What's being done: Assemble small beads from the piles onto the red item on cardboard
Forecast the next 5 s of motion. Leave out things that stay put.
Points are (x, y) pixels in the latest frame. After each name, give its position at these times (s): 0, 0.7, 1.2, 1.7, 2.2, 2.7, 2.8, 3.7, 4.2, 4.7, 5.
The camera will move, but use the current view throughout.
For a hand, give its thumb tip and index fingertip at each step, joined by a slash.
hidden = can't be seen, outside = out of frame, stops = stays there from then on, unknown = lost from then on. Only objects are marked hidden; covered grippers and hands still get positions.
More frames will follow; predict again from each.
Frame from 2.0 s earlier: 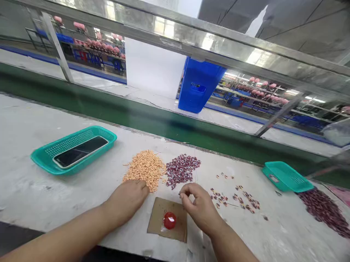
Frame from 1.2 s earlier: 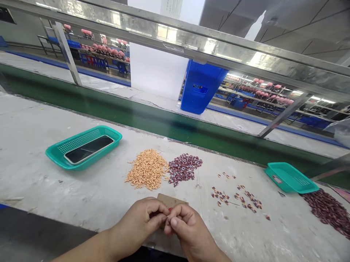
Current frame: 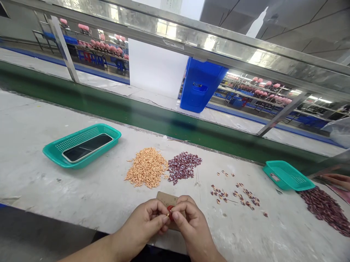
small purple bead: hidden hidden hidden hidden hidden (170, 192) (171, 194) (181, 208) (174, 212) (171, 213) (170, 213)
left hand: (172, 217)/(166, 221) (173, 216)/(166, 221) (173, 220)/(173, 219) (135, 173)/(135, 174) (133, 185)/(135, 190) (133, 185)/(134, 192) (139, 187)/(140, 193) (163, 212)/(163, 213) (172, 215)/(167, 218) stops
right hand: (173, 213)/(172, 219) (172, 215)/(171, 221) (177, 214)/(176, 220) (188, 190)/(184, 190) (174, 179)/(174, 184) (175, 193)/(171, 197) (170, 200)/(163, 201) (180, 208)/(180, 213) (176, 210)/(175, 216) (174, 213)/(172, 217) (172, 214)/(172, 220)

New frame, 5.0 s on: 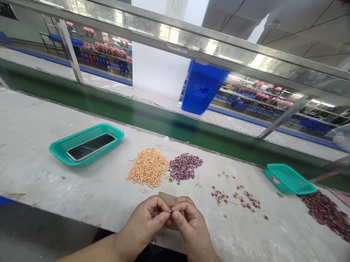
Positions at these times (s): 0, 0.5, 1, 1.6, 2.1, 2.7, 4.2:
small purple bead: (171, 212) (183, 210) hidden hidden hidden hidden hidden
small orange bead: (170, 212) (182, 209) hidden hidden hidden hidden hidden
left hand: (172, 213)/(167, 215) (167, 205)/(169, 200) (143, 179)/(145, 179) (143, 189)/(143, 197) (150, 191)/(146, 196) (171, 208)/(165, 210) (171, 213)/(165, 218)
right hand: (173, 213)/(173, 219) (187, 209)/(185, 214) (188, 189)/(185, 190) (185, 182)/(182, 184) (184, 186)/(182, 189) (168, 218)/(168, 213) (171, 212)/(172, 219)

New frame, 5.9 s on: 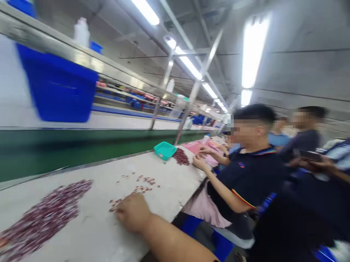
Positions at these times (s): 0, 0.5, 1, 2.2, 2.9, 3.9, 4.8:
right hand: (119, 216)/(117, 216) (88, 221)/(83, 222) (82, 230)/(78, 233) (74, 236)/(74, 241) outside outside outside

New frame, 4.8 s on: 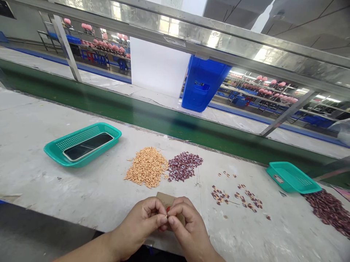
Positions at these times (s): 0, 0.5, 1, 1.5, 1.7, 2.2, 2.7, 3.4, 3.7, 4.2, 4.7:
small purple bead: (168, 217) (213, 192) hidden hidden hidden hidden hidden hidden hidden hidden hidden
small purple bead: hidden hidden hidden hidden (184, 187) (176, 207) (174, 207) (169, 207) (167, 208) (170, 210) hidden
small orange bead: hidden hidden hidden hidden hidden (157, 195) (162, 206) (164, 205) (165, 208) hidden hidden
left hand: (171, 218)/(164, 222) (149, 182)/(149, 184) (134, 176)/(133, 177) (148, 187)/(149, 195) (147, 186)/(149, 194) (159, 198)/(155, 201) (165, 207)/(159, 212) (167, 206)/(161, 213) (169, 207)/(163, 213) (171, 211)/(168, 208) (151, 180)/(150, 180)
right hand: (168, 217)/(168, 223) (217, 194)/(212, 192) (191, 177)/(188, 180) (193, 180)/(190, 184) (187, 185)/(183, 188) (179, 206)/(176, 212) (175, 206)/(176, 212) (169, 206)/(171, 211) (168, 208)/(169, 215) (173, 208)/(174, 215) (203, 188)/(198, 188)

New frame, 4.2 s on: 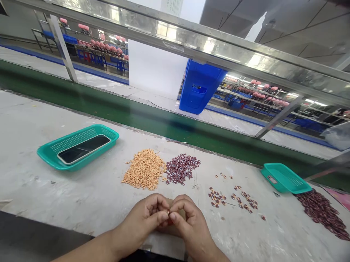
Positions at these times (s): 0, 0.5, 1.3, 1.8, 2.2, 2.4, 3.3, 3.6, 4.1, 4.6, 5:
small purple bead: hidden hidden (183, 189) (170, 205) (172, 216) (172, 215) (166, 209) (166, 209) (166, 212) (166, 216) (199, 204)
small orange bead: hidden hidden hidden hidden (158, 200) (160, 204) (163, 207) (164, 209) (165, 211) (165, 216) hidden
left hand: (170, 214)/(167, 211) (149, 183)/(149, 183) (145, 187)/(145, 195) (155, 196)/(154, 200) (160, 201)/(155, 204) (162, 205)/(157, 208) (167, 208)/(160, 212) (167, 210)/(162, 215) (168, 211)/(161, 217) (167, 217)/(162, 224) (161, 200)/(161, 194)
right hand: (171, 211)/(172, 218) (201, 191)/(196, 190) (188, 191)/(181, 192) (171, 204)/(171, 206) (178, 215)/(172, 221) (176, 215)/(171, 220) (168, 210)/(168, 212) (169, 211)/(169, 214) (169, 212)/(169, 216) (169, 216)/(168, 222) (201, 206)/(200, 209)

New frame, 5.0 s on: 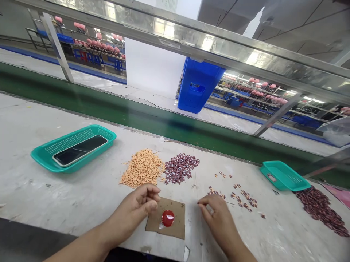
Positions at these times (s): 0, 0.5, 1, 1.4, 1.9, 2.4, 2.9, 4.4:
small purple bead: hidden hidden (179, 188) (173, 201) (166, 212) (166, 225) (175, 217) (167, 220)
left hand: (159, 201)/(159, 195) (142, 183)/(143, 185) (147, 191)/(147, 198) (147, 189)/(145, 196) (154, 210)/(157, 215) (167, 222)/(163, 224) (163, 226)/(158, 222) (166, 224)/(162, 227)
right hand: (200, 205)/(199, 209) (181, 184)/(179, 186) (183, 188)/(180, 192) (177, 201)/(172, 199) (166, 213)/(164, 215) (169, 226)/(166, 228) (178, 218)/(176, 223) (168, 222)/(168, 225)

